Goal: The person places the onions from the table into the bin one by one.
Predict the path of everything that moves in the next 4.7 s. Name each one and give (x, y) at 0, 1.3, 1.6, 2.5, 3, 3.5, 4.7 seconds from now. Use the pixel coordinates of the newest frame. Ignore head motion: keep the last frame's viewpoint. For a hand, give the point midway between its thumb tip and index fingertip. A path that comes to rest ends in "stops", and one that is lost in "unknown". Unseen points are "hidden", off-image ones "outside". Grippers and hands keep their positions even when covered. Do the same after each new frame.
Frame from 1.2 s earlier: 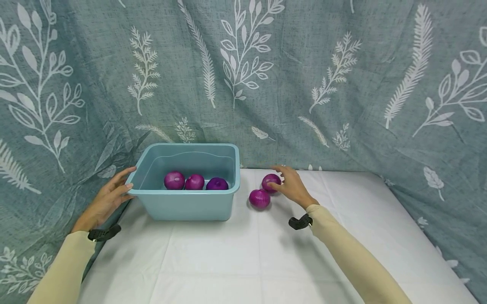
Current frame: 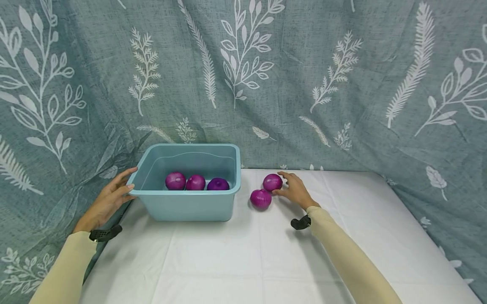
purple onion: (272, 183) (276, 179) (275, 174) (245, 164) (229, 172) (205, 187) (205, 187)
right hand: (279, 181) (281, 178) (280, 174) (254, 165) (239, 172) (250, 174) (267, 192)

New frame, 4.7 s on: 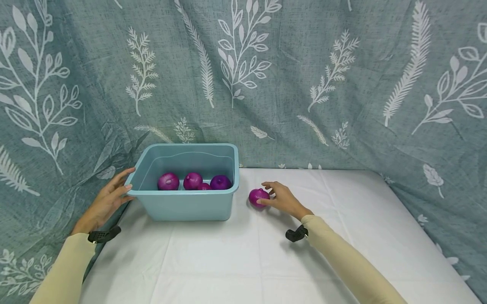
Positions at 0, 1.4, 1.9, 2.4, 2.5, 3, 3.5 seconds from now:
purple onion: (259, 198) (264, 191) (264, 182) (259, 170) (256, 168) (240, 167) (227, 173)
right hand: (265, 191) (269, 189) (269, 180) (264, 170) (262, 168) (245, 168) (238, 172)

